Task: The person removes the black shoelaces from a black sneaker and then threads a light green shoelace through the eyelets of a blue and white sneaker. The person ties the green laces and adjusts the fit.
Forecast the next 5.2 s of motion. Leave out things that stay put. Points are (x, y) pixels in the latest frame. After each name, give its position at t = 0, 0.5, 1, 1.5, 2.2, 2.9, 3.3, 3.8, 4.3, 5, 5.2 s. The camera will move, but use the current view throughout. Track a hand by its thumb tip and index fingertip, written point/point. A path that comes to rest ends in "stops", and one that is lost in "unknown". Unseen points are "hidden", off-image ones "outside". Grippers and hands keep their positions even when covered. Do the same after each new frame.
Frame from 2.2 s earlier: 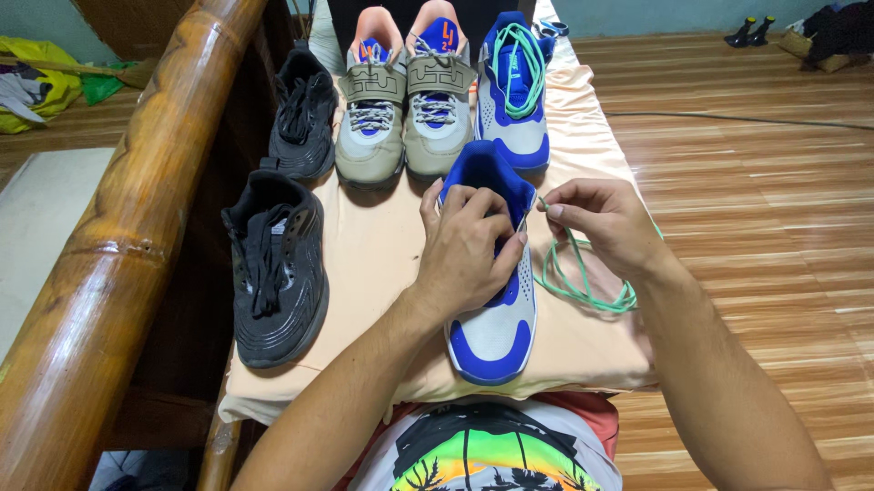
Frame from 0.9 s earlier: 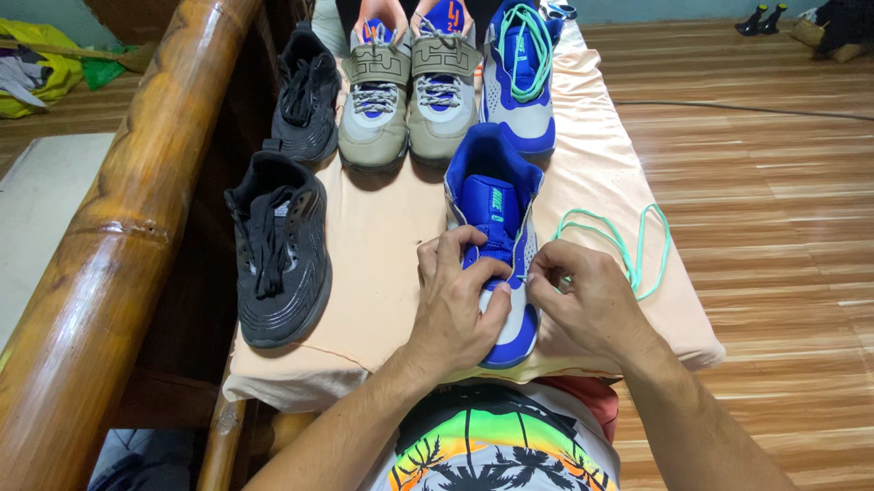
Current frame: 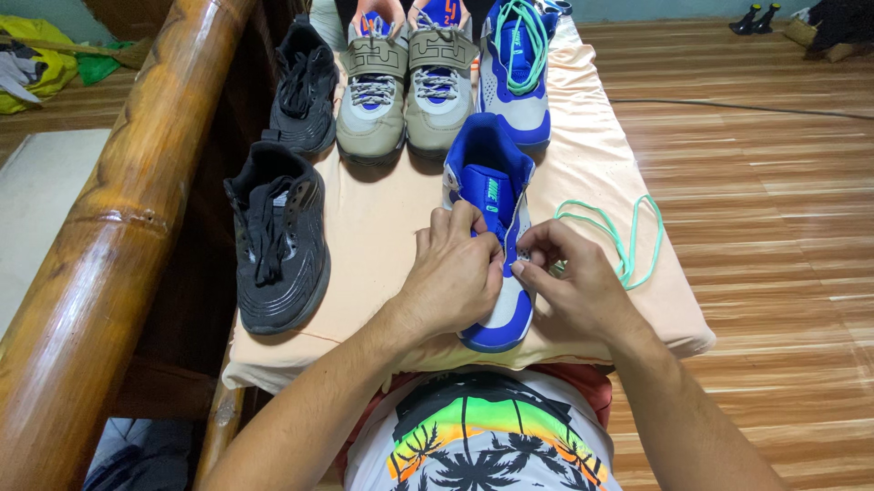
light green shoelace: (615, 245) (616, 245) (605, 240) (572, 238) (520, 256) (560, 245) stops
blue and white sneaker with coiled lace: (515, 71) (515, 71) (515, 71) (515, 71) (515, 71) (521, 62) (522, 60) (551, 51) (567, 62) (567, 60) (583, 55)
left hand: (497, 267)/(493, 258) (499, 264)/(493, 258) (457, 225)/(451, 223) (424, 213)/(435, 221) (345, 168)/(356, 172) (517, 80)/(510, 95) (533, 79)/(526, 92) (557, 61)/(558, 72) (569, 71)/(547, 85) (558, 88)/(551, 108) (563, 80)/(555, 90)
right hand: (514, 269)/(518, 251) (521, 267)/(508, 213) (521, 261)/(522, 236) (517, 262)/(515, 235) (511, 256)/(520, 237) (534, 105)/(539, 99) (526, 101)/(526, 94) (559, 92)/(558, 82) (575, 100)/(578, 92) (563, 98)/(588, 75) (577, 95)/(589, 75)

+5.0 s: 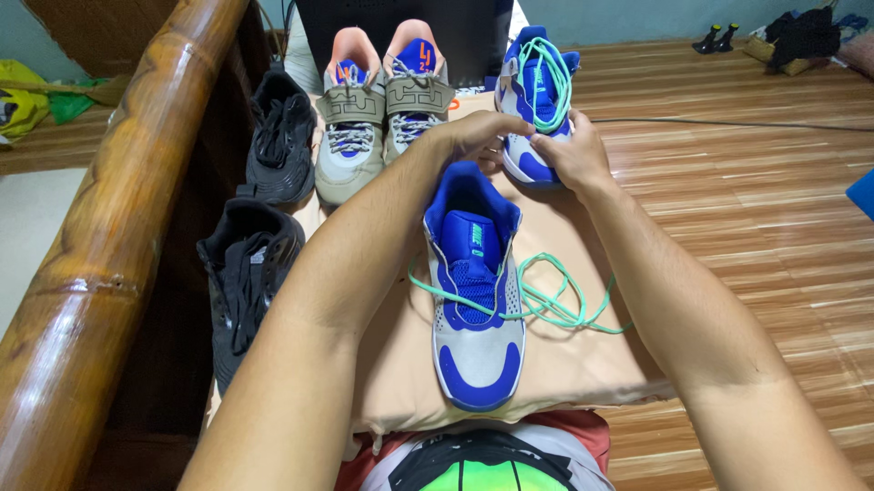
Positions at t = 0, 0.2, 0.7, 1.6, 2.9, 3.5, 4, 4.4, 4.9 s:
blue and white sneaker: (475, 286) (475, 286) (475, 286) (475, 286) (475, 285) (425, 274) (425, 242) (423, 236) (427, 243)
light green shoelace: (549, 300) (549, 300) (549, 300) (549, 300) (549, 300) (549, 300) (549, 300) (549, 300) (491, 334)
blue and white sneaker with coiled lace: (535, 105) (550, 101) (549, 113) (553, 121) stops
olive sneaker with strap: (415, 101) (415, 101) (414, 110) (431, 89) (475, 121) stops
left hand: (529, 130)/(523, 147) (533, 122)/(526, 129) (436, 98)/(429, 88) (449, 113)/(445, 110) (451, 227)/(455, 218) (397, 253)/(381, 215) (406, 227)/(380, 201) (398, 276)/(383, 232) (389, 285)/(391, 275)
right hand: (534, 139)/(558, 114) (548, 136)/(559, 115) (551, 112)/(574, 90) (444, 153)/(446, 124) (541, 204)/(528, 239) (474, 178)/(474, 228) (477, 157)/(457, 191) (478, 269)/(472, 215) (452, 309)/(450, 233)

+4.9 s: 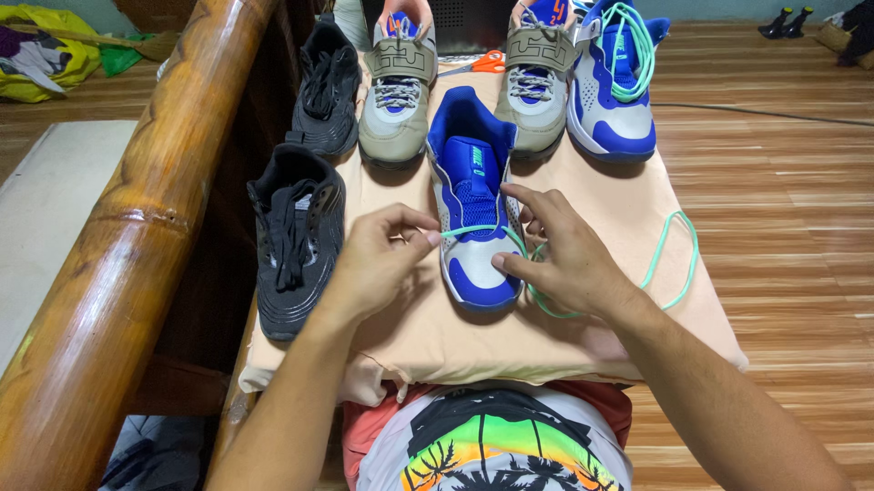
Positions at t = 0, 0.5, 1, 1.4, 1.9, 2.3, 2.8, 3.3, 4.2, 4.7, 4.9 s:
light green shoelace: (539, 280) (548, 289) (568, 288) (563, 282) (557, 276) (548, 271) (554, 275) (549, 266) (542, 261) stops
left hand: (434, 236)/(436, 228) (433, 216)/(429, 187) (483, 230)/(475, 219) (473, 223)/(465, 218) (434, 221)/(436, 229) (401, 218)/(406, 225) (485, 232)/(473, 221) (406, 212)/(407, 218) (429, 227)/(420, 225) (425, 234)/(407, 221) (461, 238)/(445, 230)
right hand: (496, 262)/(499, 187) (502, 254)/(491, 200) (527, 239)/(489, 198) (510, 230)/(481, 198) (515, 237)/(483, 201) (522, 240)/(487, 204) (527, 237)/(489, 203) (529, 231)/(493, 205) (531, 231)/(491, 203) (531, 241)/(493, 203) (540, 231)/(488, 197)

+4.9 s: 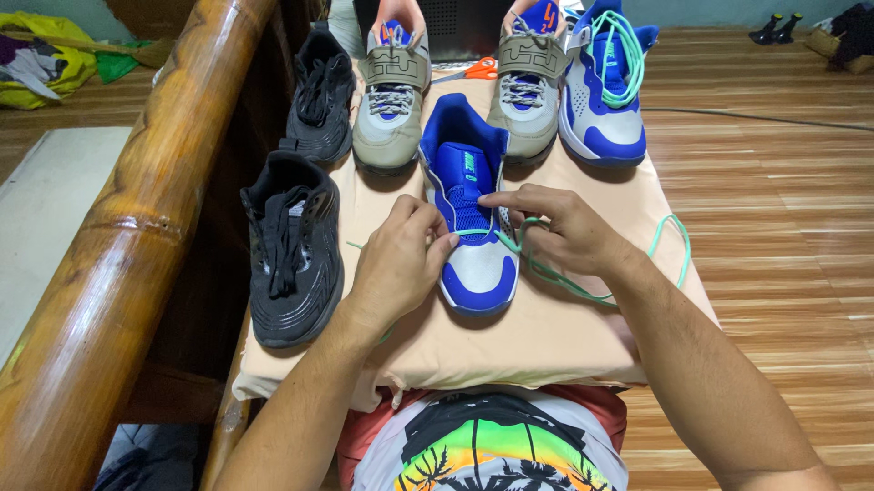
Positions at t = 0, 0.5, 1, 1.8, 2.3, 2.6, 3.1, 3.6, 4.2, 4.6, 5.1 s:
light green shoelace: (530, 259) (527, 252) (524, 257) (499, 231) (500, 230) (504, 228) (508, 226) (527, 244) (541, 274) (547, 298) (548, 304)
left hand: (455, 240)/(439, 233) (409, 247)/(404, 243) (444, 240)/(435, 239) (342, 241)/(337, 247) (391, 248)/(388, 252) (392, 240)/(382, 262) (411, 199)/(402, 184) (496, 211)/(478, 191) (504, 298)/(509, 274) (455, 251)/(441, 226) (436, 251)/(448, 211)
right hand: (533, 232)/(481, 200) (531, 222)/(488, 188) (518, 243)/(484, 192) (519, 240)/(492, 196) (531, 229)/(491, 191) (528, 226)/(491, 189) (533, 187)/(518, 160) (596, 142)/(568, 151) (539, 182)/(525, 171) (471, 230)/(464, 214) (473, 243)/(468, 230)

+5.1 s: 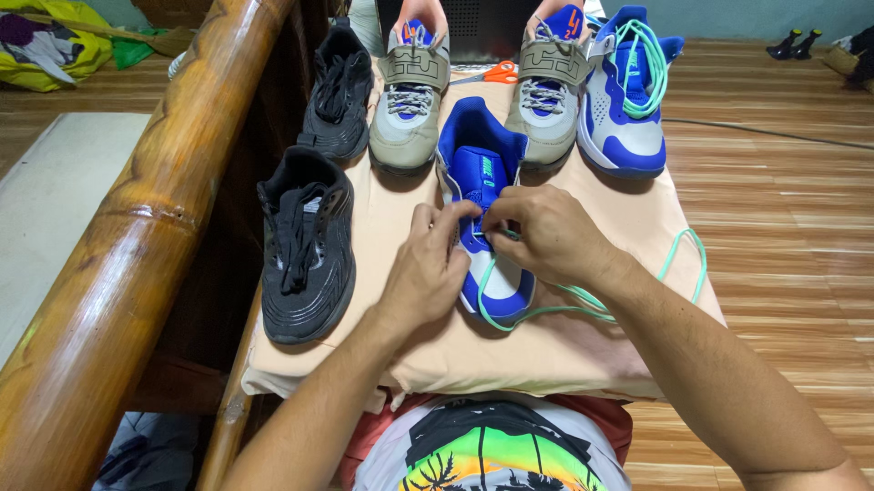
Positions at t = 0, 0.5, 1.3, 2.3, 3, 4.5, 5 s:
light green shoelace: (567, 307) (564, 305) (563, 299) (545, 313) (542, 308) (530, 307) (550, 293)
left hand: (456, 248)/(471, 208) (457, 227)/(463, 213) (469, 242)/(460, 203) (436, 243)/(428, 237) (440, 234)/(437, 236) (460, 239)/(442, 216) (450, 243)/(437, 243)
right hand: (494, 241)/(490, 228) (484, 237)/(480, 227) (480, 235)/(475, 227) (482, 237)/(468, 226) (486, 249)/(485, 235) (481, 234)/(479, 222) (514, 239)/(480, 207)

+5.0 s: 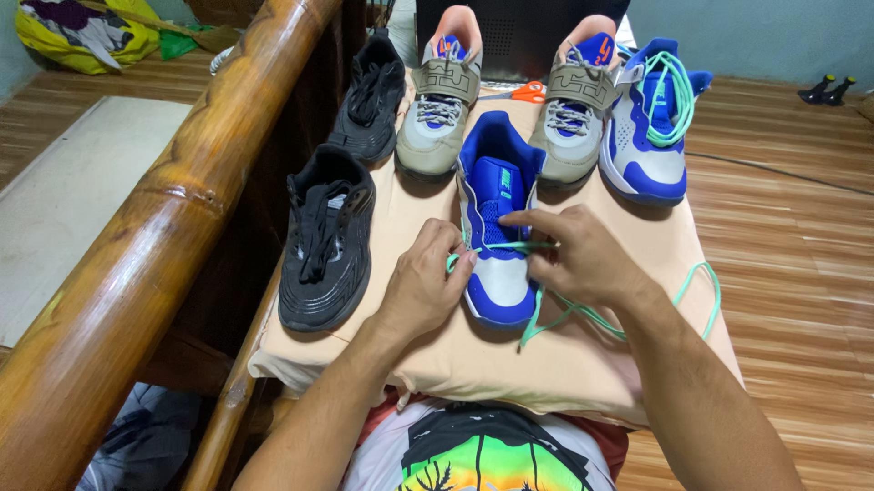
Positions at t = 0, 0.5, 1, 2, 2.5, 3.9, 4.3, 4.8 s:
light green shoelace: (567, 311) (553, 260) (519, 263) (499, 247) (485, 248) (453, 240) stops
left hand: (470, 253)/(457, 251) (434, 265)/(420, 258) (465, 262)/(457, 255) (477, 271)/(461, 282) (464, 243)/(461, 247) (466, 243)/(460, 236) (436, 231)/(441, 234) (467, 245)/(467, 239)
right hand: (535, 254)/(503, 220) (621, 170)/(622, 151) (510, 281)/(499, 245) (508, 254)/(512, 244) (511, 257)/(509, 245) (512, 261)/(501, 237) stops

